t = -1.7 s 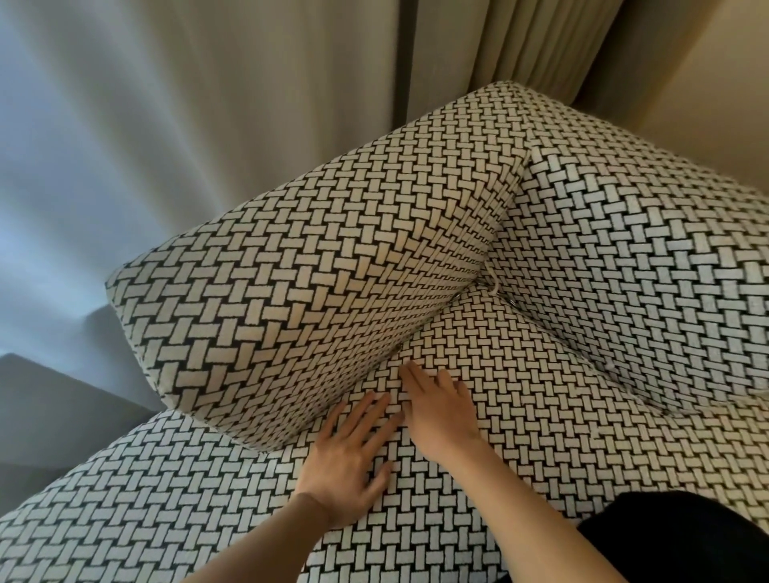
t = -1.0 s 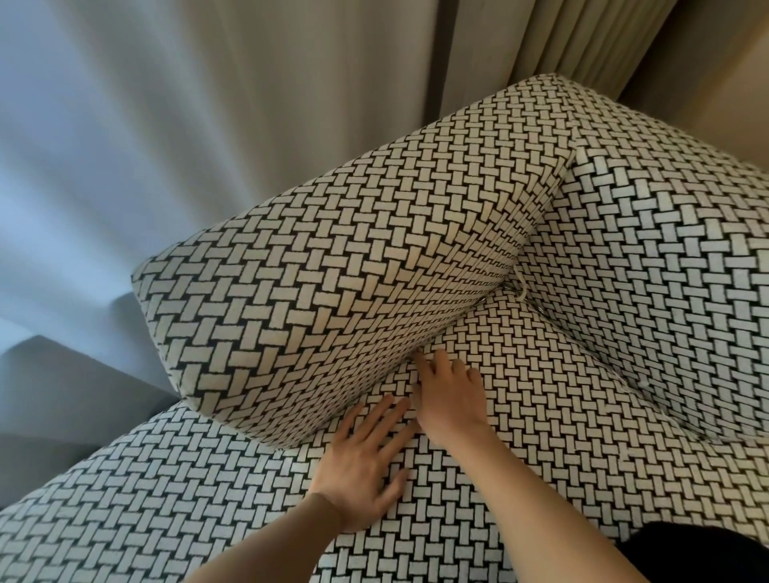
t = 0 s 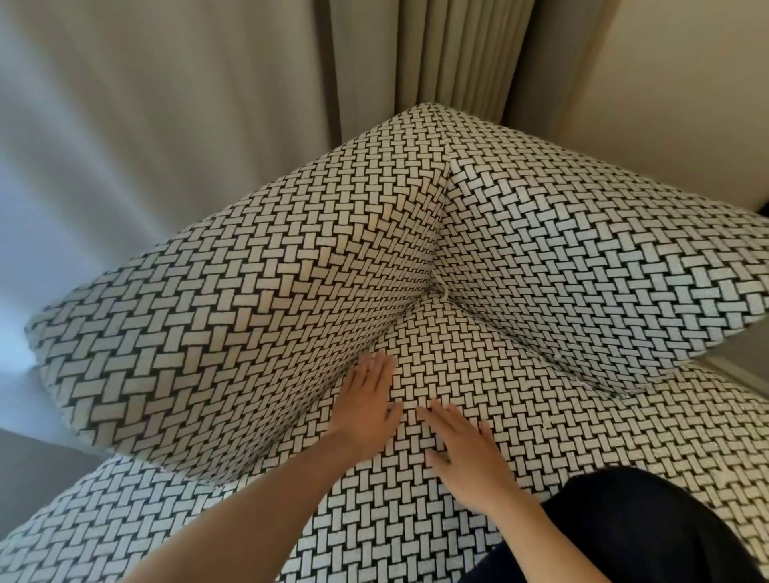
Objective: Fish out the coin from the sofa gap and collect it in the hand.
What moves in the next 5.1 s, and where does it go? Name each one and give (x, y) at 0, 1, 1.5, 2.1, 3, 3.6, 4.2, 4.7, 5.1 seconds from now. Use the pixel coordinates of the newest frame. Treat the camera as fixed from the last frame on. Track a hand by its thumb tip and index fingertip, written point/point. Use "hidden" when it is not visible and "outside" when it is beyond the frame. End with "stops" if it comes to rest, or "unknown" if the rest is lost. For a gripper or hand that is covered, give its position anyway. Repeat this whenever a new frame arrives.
white paper strip: (442, 291) (442, 291) (442, 291) (442, 291) (461, 308) (550, 366) (540, 353) (546, 417) (541, 425)
left hand: (401, 393)/(389, 347) (424, 378)/(416, 338) stops
right hand: (423, 443)/(416, 398) (407, 325)/(404, 306) (398, 315)/(404, 307) (439, 345)/(438, 347) (471, 316)/(465, 312) (555, 369)/(552, 349) (537, 353)/(537, 354) (547, 424)/(546, 416) (541, 424)/(541, 420)

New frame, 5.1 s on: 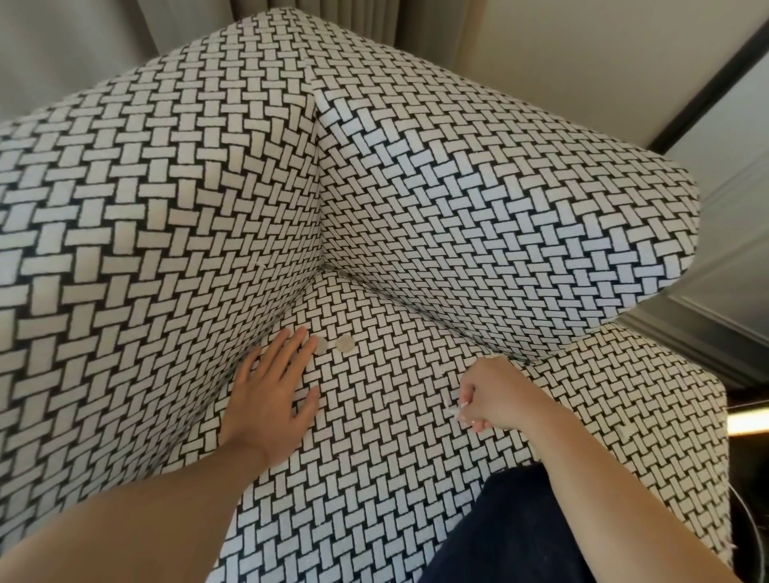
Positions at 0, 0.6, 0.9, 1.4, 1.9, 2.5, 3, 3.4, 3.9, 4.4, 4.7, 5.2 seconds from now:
white paper strip: (459, 411) (450, 394) (443, 368) (442, 365) (524, 353) (650, 446) (761, 527) outside outside hidden hidden hidden
left hand: (316, 382)/(310, 332) (315, 382)/(311, 332) (316, 383)/(313, 332) (317, 383)/(315, 330) (531, 416)/(524, 313) (677, 465)/(722, 442) outside outside (767, 553)/outside (536, 412)/(554, 376) (381, 379)/(357, 315) (358, 365)/(320, 307)
right hand: (458, 414)/(458, 408) (446, 392)/(445, 396) (443, 368)/(440, 356) (442, 361)/(442, 358) (522, 372)/(511, 382) (684, 450)/(649, 432) outside outside outside (763, 433)/(726, 414) (581, 347)/(561, 343) (373, 310)/(372, 285)

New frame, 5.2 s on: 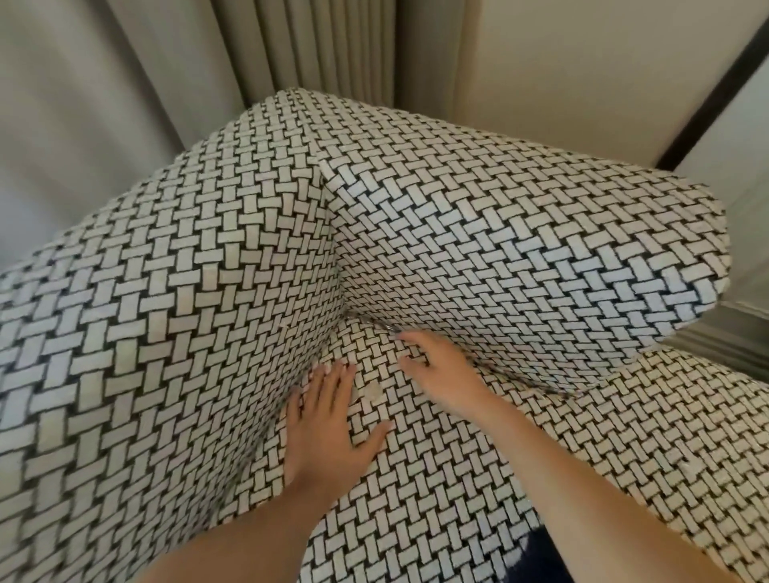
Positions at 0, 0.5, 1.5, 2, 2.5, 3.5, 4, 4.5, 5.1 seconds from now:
left hand: (387, 414)/(345, 356) (384, 414)/(351, 371) (381, 411)/(351, 367) (379, 414)/(350, 376) (379, 412)/(347, 370) (377, 413)/(349, 365) stops
right hand: (397, 356)/(394, 329) (373, 351)/(386, 315) (367, 353)/(392, 317) (380, 350)/(377, 327) (367, 342)/(359, 323) (387, 376)/(380, 363) (431, 368)/(434, 353) (449, 362)/(483, 355) (449, 365)/(472, 363)

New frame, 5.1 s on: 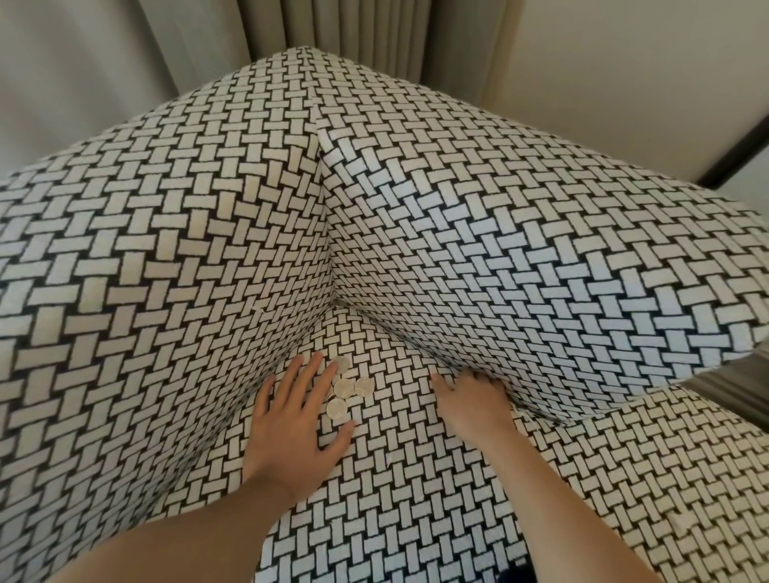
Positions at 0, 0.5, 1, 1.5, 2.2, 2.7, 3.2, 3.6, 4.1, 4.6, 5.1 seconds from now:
left hand: (350, 414)/(332, 355) (350, 414)/(332, 357) (350, 415)/(332, 357) (347, 412)/(329, 355) (397, 430)/(392, 350) (534, 476)/(557, 417) (395, 457)/(384, 378) (333, 456)/(299, 369) (330, 451)/(306, 376) stops
right hand: (436, 371)/(461, 372) (453, 369)/(450, 372) (456, 360)/(454, 358) (456, 373)/(448, 369) outside outside (735, 499)/(703, 472) (470, 408)/(462, 380) (480, 389)/(485, 400) (367, 339)/(366, 313) (335, 326)/(328, 300)

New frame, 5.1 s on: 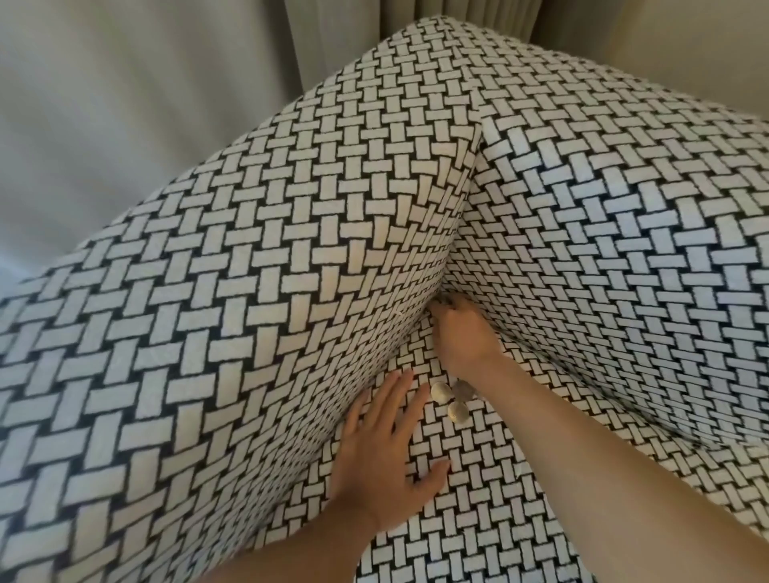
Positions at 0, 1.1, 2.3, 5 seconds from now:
silver coin: (440, 392) (440, 392) (440, 392) outside
silver coin: (458, 411) (458, 411) (451, 398) outside
silver coin: (463, 391) (463, 391) (463, 391) outside
left hand: (448, 453)/(423, 381) (443, 450)/(422, 380) (456, 399)/(437, 371) outside
right hand: (441, 323)/(431, 294) (540, 418)/(492, 391) (589, 474)/(581, 460) outside

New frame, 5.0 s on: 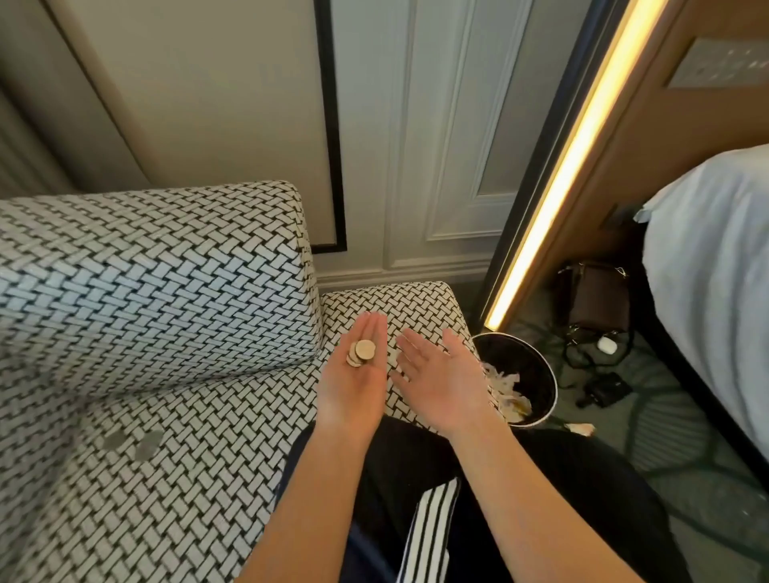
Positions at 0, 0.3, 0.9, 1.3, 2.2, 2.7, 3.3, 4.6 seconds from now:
silver coin: (353, 359) (334, 369) (293, 388) (287, 390) (287, 398) hidden hidden hidden
silver coin: (365, 350) (344, 367) (300, 404) (294, 405) (294, 410) (298, 401) (287, 401) (191, 573)
silver coin: (358, 353) (338, 367) (297, 396) (291, 397) (291, 404) hidden hidden hidden
silver coin: (115, 440) (115, 440) (115, 440) (115, 440) (115, 440) (115, 440) hidden outside
silver coin: (145, 451) (145, 451) hidden hidden hidden (284, 384) (282, 393) hidden
silver coin: (154, 439) (154, 439) hidden hidden hidden (287, 380) (281, 386) hidden
left hand: (368, 340)/(363, 321) (312, 335)/(310, 305) (193, 410)/(151, 378) (177, 449)/(165, 417) (168, 454)/(170, 447) (273, 382)/(283, 359) (159, 457)/(129, 414) (156, 550)/(149, 538)
right hand: (439, 329)/(403, 336) (312, 344)/(267, 343) (314, 358)/(261, 363) (313, 349)/(255, 362) (297, 365)/(252, 370) (297, 362)/(245, 373) (298, 363)/(252, 368) (184, 519)/(127, 549)

